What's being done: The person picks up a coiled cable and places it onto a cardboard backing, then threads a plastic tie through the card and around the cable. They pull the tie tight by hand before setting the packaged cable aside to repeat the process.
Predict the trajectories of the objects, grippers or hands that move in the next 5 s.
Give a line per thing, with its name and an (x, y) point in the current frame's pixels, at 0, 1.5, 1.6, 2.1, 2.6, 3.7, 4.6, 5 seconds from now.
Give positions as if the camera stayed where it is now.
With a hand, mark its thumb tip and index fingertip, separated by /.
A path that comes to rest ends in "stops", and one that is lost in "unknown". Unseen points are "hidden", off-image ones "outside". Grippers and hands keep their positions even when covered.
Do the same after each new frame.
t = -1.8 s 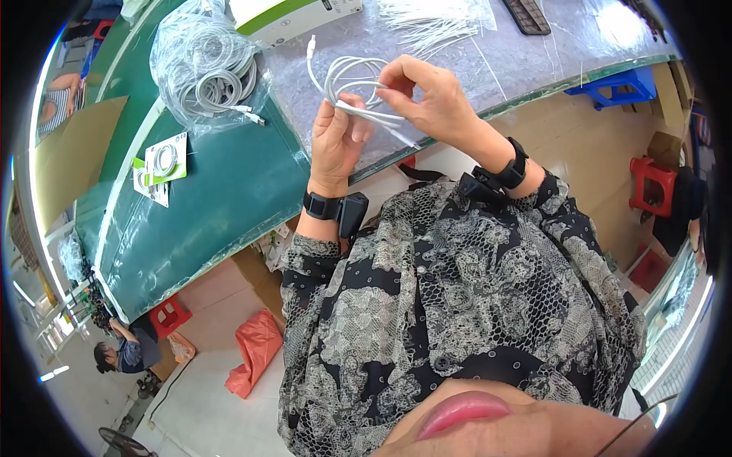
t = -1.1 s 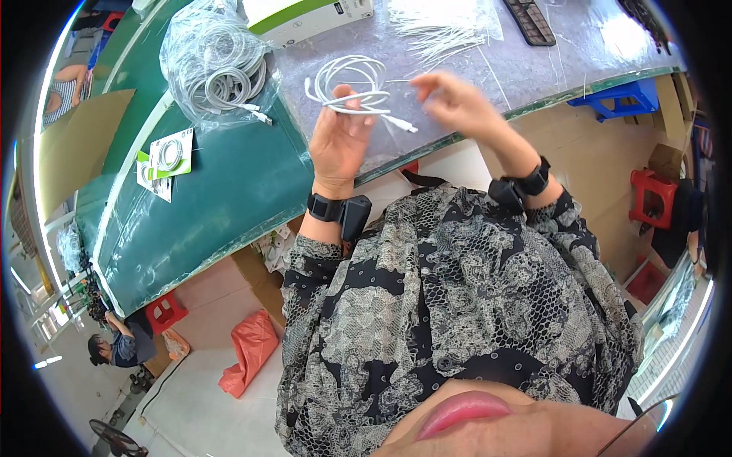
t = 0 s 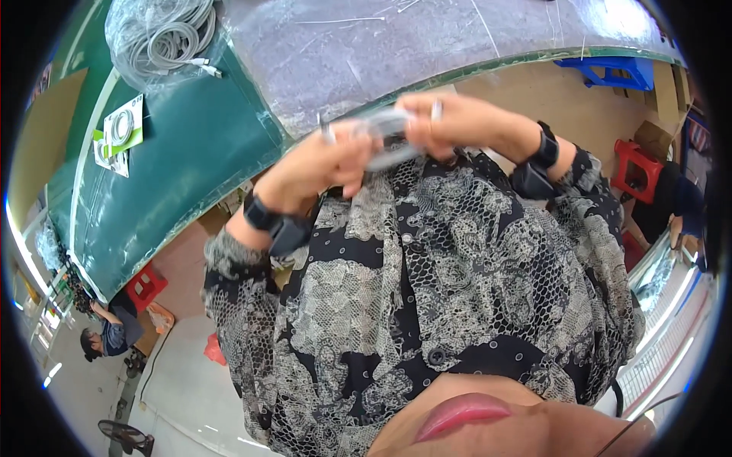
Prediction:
coiled white USB cable: (384, 137) (345, 17) (343, 20) (363, 13) (366, 79) (407, 23) outside outside
left hand: (368, 132)/(384, 136) (367, 58)/(367, 30) (355, 62)/(361, 31) (353, 53)/(353, 21) (371, 52)/(350, 28) outside (331, 17)/outside outside
right hand: (403, 143)/(403, 146) (377, 19)/(366, 17) (381, 19)/(369, 18) (392, 25)/(380, 18) (372, 76)/(372, 70) (430, 26)/(419, 18) outside outside

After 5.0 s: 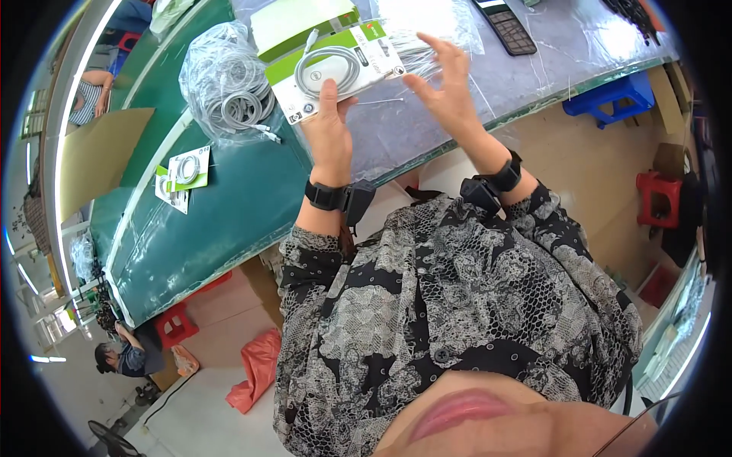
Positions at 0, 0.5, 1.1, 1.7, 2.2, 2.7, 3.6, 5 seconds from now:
coiled white USB cable: (327, 72) (347, 80) (303, 81) (302, 71) (308, 69) (311, 71) (314, 73) (340, 100)
green and white backing card: (334, 72) (349, 84) (322, 80) (329, 69) (333, 64) (337, 65) (340, 65) (333, 107)
white plastic zip tie: (376, 102) (368, 102) (361, 103) (352, 100) (351, 93) (349, 95) (349, 99) (368, 145)
left hand: (332, 83)/(321, 70) (350, 98)/(346, 80) (306, 94)/(299, 79) (296, 87)/(307, 73) (299, 87)/(317, 74) (302, 89)/(320, 76) (309, 89)/(325, 76) (350, 122)/(340, 103)
right hand: (409, 70)/(422, 38) (380, 97)/(368, 81) (382, 102)/(379, 93) (386, 98)/(385, 93) (382, 92)/(382, 88) (380, 92)/(378, 88) (375, 101)/(373, 95) (373, 117)/(328, 98)

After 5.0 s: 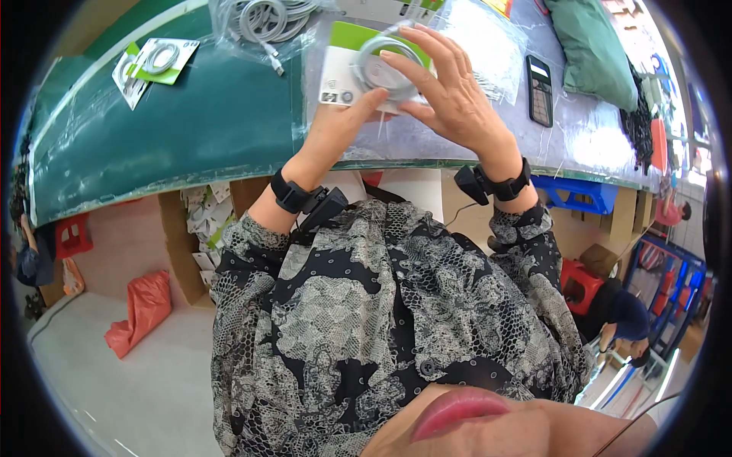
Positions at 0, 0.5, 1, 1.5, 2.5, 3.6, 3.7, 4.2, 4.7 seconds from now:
coiled white USB cable: (389, 66) (381, 82) (359, 89) (371, 90) (363, 93) (415, 93) (426, 95) hidden hidden
green and white backing card: (377, 69) (349, 76) (354, 80) (356, 83) (360, 93) (394, 86) (393, 92) (441, 118) (453, 131)
white plastic zip tie: (381, 123) (369, 124) (363, 127) (357, 129) (361, 133) (368, 62) (370, 63) hidden hidden
left hand: (384, 93)/(379, 69) (365, 99)/(366, 82) (352, 104)/(356, 91) (357, 105)/(358, 88) (360, 110)/(362, 92) (381, 98)/(382, 76) (387, 98)/(387, 75) (411, 117)/(425, 98) (414, 124)/(435, 115)
right hand: (407, 101)/(391, 58) (387, 109)/(375, 53) (373, 118)/(360, 72) (395, 112)/(370, 83) (385, 120)/(371, 103) (389, 115)/(383, 110) (388, 115)/(384, 108) (391, 126)/(403, 101) (400, 136)/(403, 98)

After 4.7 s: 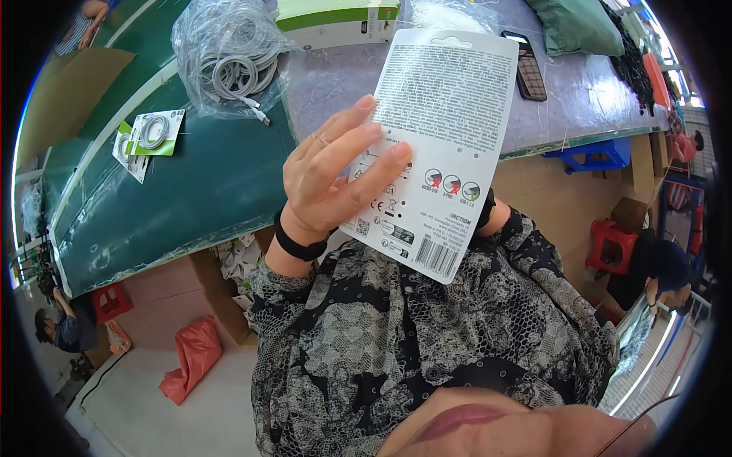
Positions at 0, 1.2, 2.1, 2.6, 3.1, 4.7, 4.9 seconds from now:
coiled white USB cable: hidden (361, 97) (363, 101) (364, 98) (371, 109) (361, 102) (365, 105)
green and white backing card: (432, 151) (342, 90) (343, 94) (346, 97) (373, 101) (354, 101) (365, 103)
white plastic zip tie: hidden (363, 109) (365, 114) (367, 126) (369, 136) (359, 127) (364, 131)
left hand: (393, 154)/(405, 147) (351, 118)/(334, 95) (356, 124)/(335, 100) (362, 123)/(342, 103) (358, 132)/(355, 110) (351, 129)/(347, 106) (352, 133)/(351, 110)
right hand: (385, 166)/(378, 129) (385, 119)/(384, 110) (383, 121)/(382, 113) (379, 113)/(379, 107) (387, 123)/(385, 97) (430, 113)/(431, 103) (435, 106)/(434, 95)

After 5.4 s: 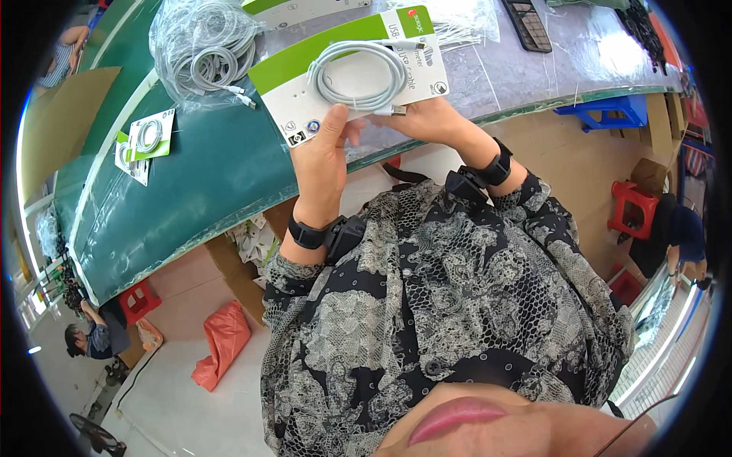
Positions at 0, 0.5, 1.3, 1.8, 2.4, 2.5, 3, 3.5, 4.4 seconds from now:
coiled white USB cable: (358, 77) (340, 59) (348, 75) (320, 77) (335, 70) (340, 69) (346, 68) (345, 62) (371, 67)
green and white backing card: (349, 74) (335, 65) (343, 81) (331, 73) (356, 71) (356, 70) (368, 64) (358, 60) (386, 65)
white plastic zip tie: (353, 105) (351, 103) (355, 106) (341, 101) (341, 99) (339, 97) (381, 69) (375, 83) (389, 90)
left hand: (338, 106)/(328, 86) (323, 94)/(320, 82) (345, 113)/(336, 89) (328, 100)/(327, 82) (324, 96)/(333, 80) (326, 94)/(339, 79) (341, 93)/(361, 80) (343, 88)/(353, 72) (360, 93)/(356, 75)
right hand: (371, 116)/(364, 92) (369, 140)/(365, 120) (389, 103)/(376, 87) (395, 98)/(383, 83) (365, 137)/(356, 121) (376, 107)/(368, 88) (390, 70)/(380, 50) (398, 71)/(378, 67) (417, 57)/(410, 41)

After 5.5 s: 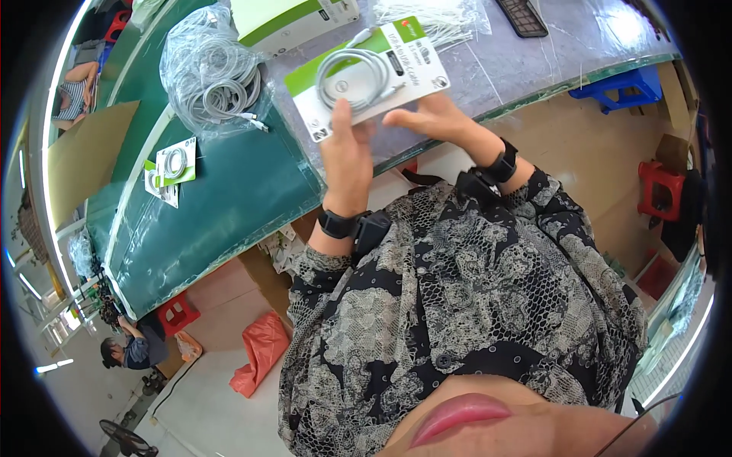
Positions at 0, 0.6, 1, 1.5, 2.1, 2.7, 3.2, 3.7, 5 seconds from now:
coiled white USB cable: (352, 80) (363, 85) (375, 89) (375, 88) (369, 86) (365, 88) (377, 95) stops
green and white backing card: (366, 78) (350, 81) (351, 89) (357, 96) (344, 97) (353, 96) (363, 104) (366, 103) (358, 102)
left hand: (344, 106)/(347, 92) (341, 104)/(337, 87) (344, 109)/(342, 92) (359, 113)/(351, 91) (354, 112)/(338, 91) (349, 115)/(348, 98) (348, 118)/(347, 104) (359, 118)/(355, 104) (355, 122)/(347, 102)
right hand: (385, 102)/(381, 64) (382, 95)/(384, 65) (392, 115)/(384, 104) (393, 118)/(384, 93) (384, 110)/(369, 75) (395, 107)/(380, 98) (400, 117)/(399, 107) (398, 126)/(399, 114) (401, 118)/(391, 107)

